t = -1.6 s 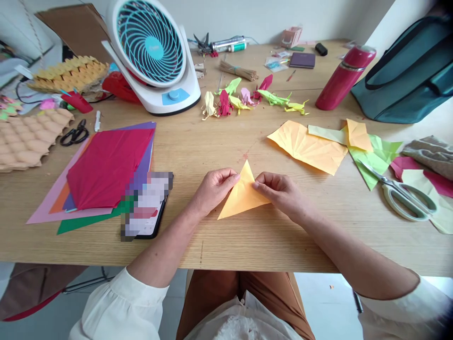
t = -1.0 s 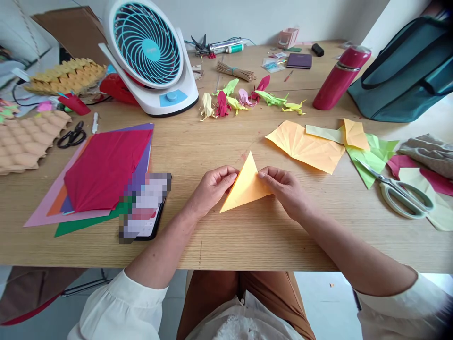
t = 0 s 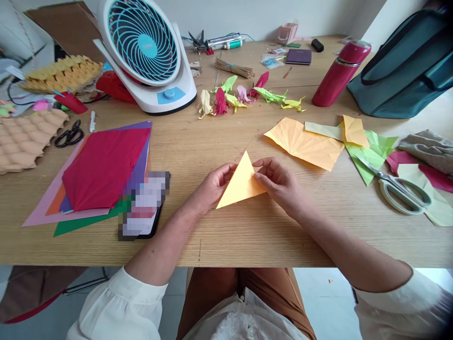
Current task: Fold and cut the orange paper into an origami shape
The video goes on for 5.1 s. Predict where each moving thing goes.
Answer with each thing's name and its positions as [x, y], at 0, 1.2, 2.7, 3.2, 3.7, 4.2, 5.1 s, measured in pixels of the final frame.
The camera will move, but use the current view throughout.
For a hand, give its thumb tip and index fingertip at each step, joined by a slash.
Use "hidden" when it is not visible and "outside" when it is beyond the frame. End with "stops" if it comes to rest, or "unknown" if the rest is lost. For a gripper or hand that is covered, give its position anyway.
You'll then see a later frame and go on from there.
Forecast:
orange paper folded into a triangle: [243, 185] [234, 181] [242, 190] [254, 179] [254, 175] [255, 178] [253, 183]
left hand: [249, 185]/[246, 174] [238, 177]/[233, 170] [241, 179]/[239, 181] [244, 181]/[240, 168] [245, 179]/[237, 182] [245, 182]/[240, 184] [244, 182]/[240, 189]
right hand: [253, 173]/[254, 168] [244, 194]/[245, 177] [254, 183]/[255, 186] [249, 182]/[250, 179] [245, 184]/[247, 181] [242, 186]/[247, 185] [244, 190]/[243, 183]

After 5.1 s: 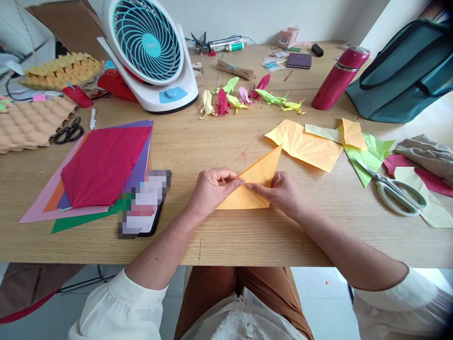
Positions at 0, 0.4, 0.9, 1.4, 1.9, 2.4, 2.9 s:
orange paper folded into a triangle: [255, 182] [253, 184] [250, 198] [251, 227] [257, 222] [254, 220] [257, 219]
left hand: [246, 181]/[241, 188] [245, 183]/[236, 191] [243, 188]/[238, 196] [257, 205]/[252, 204] [256, 233]/[260, 211] [253, 238]/[257, 208] [255, 240]/[257, 207]
right hand: [245, 189]/[244, 183] [242, 191]/[244, 188] [281, 163]/[282, 159] [267, 222]/[257, 218] [274, 230]/[263, 222] [255, 242]/[253, 211] [261, 237]/[271, 202]

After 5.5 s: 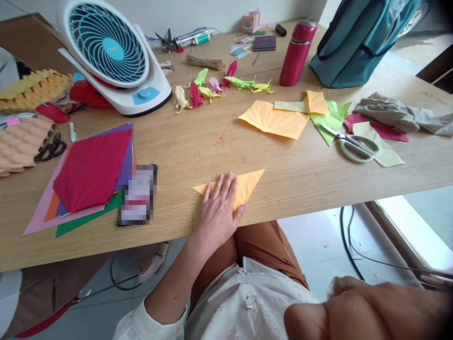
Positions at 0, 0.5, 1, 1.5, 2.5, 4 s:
orange paper folded into a triangle: [237, 190] [232, 191] [230, 188] [230, 189] [240, 187] [231, 200]
left hand: [242, 204]/[236, 179] [234, 213]/[238, 183] [238, 208]/[236, 179] [233, 206]/[233, 181] [224, 208]/[218, 183] [222, 204]/[225, 184]

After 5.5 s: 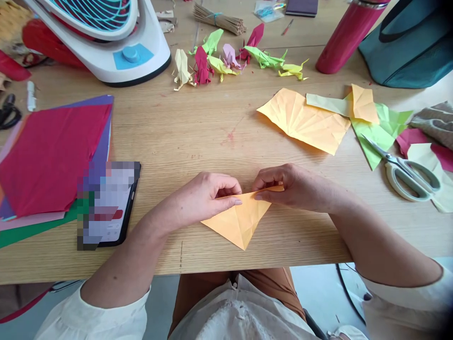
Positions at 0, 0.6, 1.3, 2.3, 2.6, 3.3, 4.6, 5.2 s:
orange paper folded into a triangle: [242, 215] [243, 210] [240, 179] [242, 185] [243, 192] [243, 198] [248, 200] [254, 223]
left hand: [240, 200]/[237, 207] [237, 193]/[222, 203] [233, 167]/[222, 180] [228, 168]/[221, 183] [222, 178]/[227, 186] [226, 185]/[231, 182] [233, 187]/[240, 187] [241, 228]/[246, 212]
right hand: [257, 196]/[258, 201] [258, 175]/[275, 182] [248, 200]/[269, 200] [270, 157]/[269, 175] [265, 170]/[252, 165] [270, 148]/[251, 167] [259, 169]/[250, 168] [280, 213]/[279, 196]

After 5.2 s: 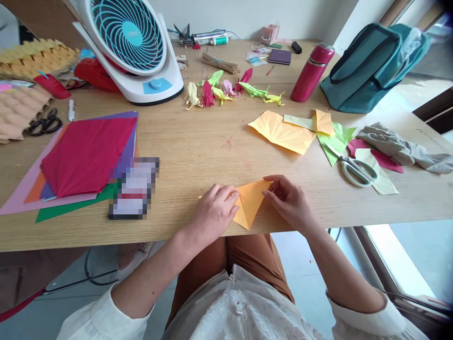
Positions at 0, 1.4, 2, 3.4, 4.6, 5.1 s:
left hand: [236, 206]/[240, 195] [236, 225]/[240, 199] [229, 221]/[237, 194] [227, 211]/[217, 187] [239, 216]/[245, 202] [248, 219]/[247, 200]
right hand: [264, 192]/[264, 182] [234, 226]/[240, 198] [232, 221]/[232, 193] [263, 210]/[271, 187] [265, 196]/[268, 191] [261, 198]/[266, 181]

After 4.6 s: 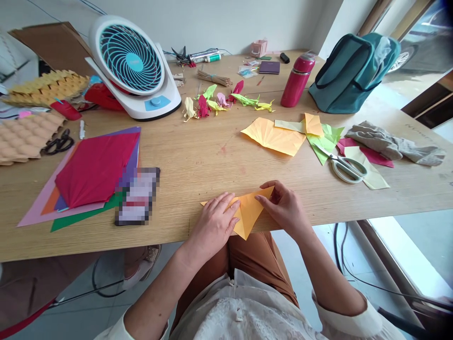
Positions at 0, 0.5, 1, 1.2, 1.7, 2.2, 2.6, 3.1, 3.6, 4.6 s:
left hand: [234, 217]/[240, 203] [243, 220]/[242, 201] [244, 216]/[240, 197] [243, 214]/[241, 196] [241, 212]/[241, 195] [239, 209]/[241, 196] [239, 212]/[242, 196] [246, 236]/[243, 201] [250, 244]/[246, 203] [231, 222]/[220, 194]
right hand: [258, 196]/[261, 192] [254, 199]/[259, 182] [255, 199]/[259, 181] [254, 199]/[259, 181] [254, 199]/[258, 182] [255, 198]/[257, 184] [256, 198]/[257, 185] [255, 197]/[257, 185] [241, 212]/[237, 185] [251, 207]/[257, 183]

